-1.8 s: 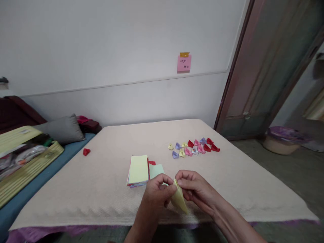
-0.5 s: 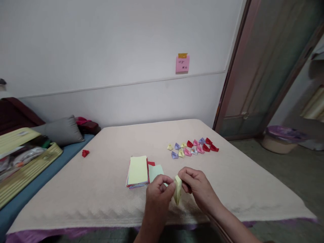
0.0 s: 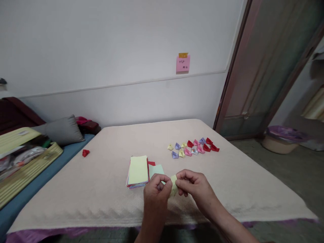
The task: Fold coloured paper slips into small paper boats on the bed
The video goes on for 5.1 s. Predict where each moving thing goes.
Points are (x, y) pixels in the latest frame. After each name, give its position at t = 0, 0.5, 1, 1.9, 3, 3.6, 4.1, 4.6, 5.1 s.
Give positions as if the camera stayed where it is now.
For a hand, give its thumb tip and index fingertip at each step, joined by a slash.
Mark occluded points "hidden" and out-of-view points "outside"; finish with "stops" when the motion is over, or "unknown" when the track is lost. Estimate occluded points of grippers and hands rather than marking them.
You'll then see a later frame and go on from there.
yellow folded paper boat: (174, 185) (170, 179) (170, 180) (172, 180) (170, 179) (171, 181) (175, 197) (176, 202) (178, 195)
left hand: (170, 181)/(171, 186) (171, 183)/(172, 179) (171, 183)/(173, 180) (172, 183)/(172, 180) (172, 181)/(174, 187) (165, 177)/(167, 187) (173, 186)/(174, 186) (177, 190)/(174, 193) (176, 188)/(176, 192)
right hand: (175, 181)/(176, 182) (174, 181)/(174, 180) (174, 180)/(173, 180) (175, 180)/(173, 180) (174, 182)/(170, 183) (172, 181)/(170, 180) (176, 184)/(177, 184) (176, 188)/(179, 190) (177, 176)/(182, 188)

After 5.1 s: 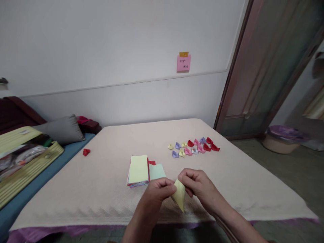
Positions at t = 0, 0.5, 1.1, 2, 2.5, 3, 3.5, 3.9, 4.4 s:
yellow folded paper boat: (179, 194) (173, 179) (181, 182) (176, 183) (176, 183) (176, 179) (173, 178) (171, 179) (173, 178)
left hand: (176, 187)/(176, 191) (168, 182)/(172, 186) (174, 186)/(174, 190) (174, 185)/(168, 184) (173, 185)/(172, 183) (173, 184)/(173, 186) (170, 178)/(163, 172) (173, 181)/(163, 173) (175, 182)/(166, 172)
right hand: (177, 175)/(183, 187) (190, 180)/(182, 173) (189, 180)/(190, 186) (181, 183)/(183, 179) (183, 184)/(180, 183) (184, 187)/(181, 187) (182, 185)/(176, 186) (180, 185)/(175, 177) (179, 178)/(182, 187)

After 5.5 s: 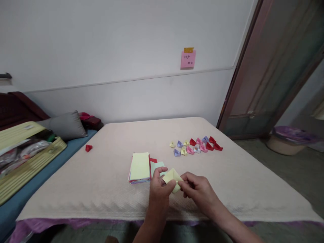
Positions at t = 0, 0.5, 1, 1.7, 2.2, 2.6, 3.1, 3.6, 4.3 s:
yellow folded paper boat: (173, 179) (174, 179) (175, 180) (179, 180) (177, 174) (176, 173) (175, 171) (187, 185) (178, 178)
left hand: (176, 179)/(166, 170) (174, 178)/(166, 170) (165, 171)/(168, 170) (176, 176)/(177, 189) (178, 179)/(175, 188) (181, 183)/(181, 188) (175, 177)/(172, 186) (180, 184)/(182, 192) (175, 176)/(173, 184)
right hand: (178, 181)/(181, 188) (177, 181)/(182, 188) (179, 180)/(183, 186) (178, 178)/(178, 188) (179, 175)/(185, 185) (179, 177)/(184, 186) (184, 171)/(183, 184) (187, 183)/(186, 182) (183, 181)/(182, 180)

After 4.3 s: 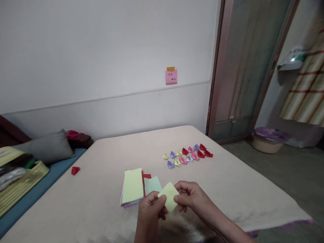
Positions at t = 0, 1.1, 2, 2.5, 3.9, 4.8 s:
yellow folded paper boat: (170, 196) (168, 197) (168, 201) (170, 200) stops
left hand: (166, 194)/(166, 203) (171, 199)/(166, 198) (171, 200)/(168, 198) (168, 198)/(168, 194) (164, 201)/(165, 197) (160, 197)/(163, 195)
right hand: (175, 198)/(174, 197) (174, 197)/(174, 197) (174, 199)/(173, 198) (175, 197)/(175, 197) (181, 202)/(177, 201) (180, 198)/(178, 199)

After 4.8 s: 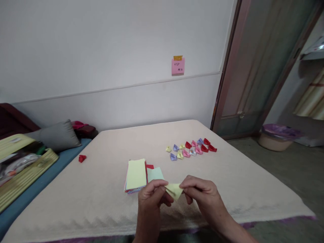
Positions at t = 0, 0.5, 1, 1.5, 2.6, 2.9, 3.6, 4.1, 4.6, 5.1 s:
yellow folded paper boat: (175, 190) (174, 190) (173, 190) (177, 193) (177, 194) (177, 194) (179, 191) (176, 192) (178, 196) (175, 192)
left hand: (164, 186)/(167, 184) (171, 190)/(165, 185) (171, 191)/(170, 193) (178, 194)/(177, 199) (178, 194)/(176, 196) (177, 194)/(176, 199) (177, 192)/(177, 200) (173, 191)/(173, 199) (178, 193)/(176, 200) (184, 199)/(185, 208)
right hand: (183, 187)/(181, 188) (186, 192)/(180, 195) (184, 196)/(178, 187) (180, 192)/(178, 196) (180, 192)/(180, 200) (180, 191)/(180, 200) (178, 190)/(181, 196) (183, 188)/(185, 200) (177, 190)/(178, 196) (177, 188)/(180, 195)

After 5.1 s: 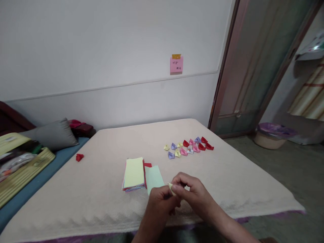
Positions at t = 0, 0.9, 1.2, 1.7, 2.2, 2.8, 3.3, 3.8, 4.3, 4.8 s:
left hand: (180, 196)/(181, 204) (177, 196)/(178, 203) (172, 189)/(170, 197) (172, 190)/(168, 200) (168, 186)/(170, 192) (169, 185)/(173, 186) (169, 188)/(169, 190) (166, 182)/(164, 178) (168, 186)/(164, 178) (166, 184)/(163, 181)
right hand: (173, 185)/(177, 192) (179, 177)/(180, 186) (180, 183)/(180, 188) (181, 188)/(181, 190) (177, 188)/(176, 192) (175, 188)/(176, 190) (173, 190)/(175, 193) (175, 182)/(179, 190) (175, 179)/(179, 184) (177, 179)/(178, 176)

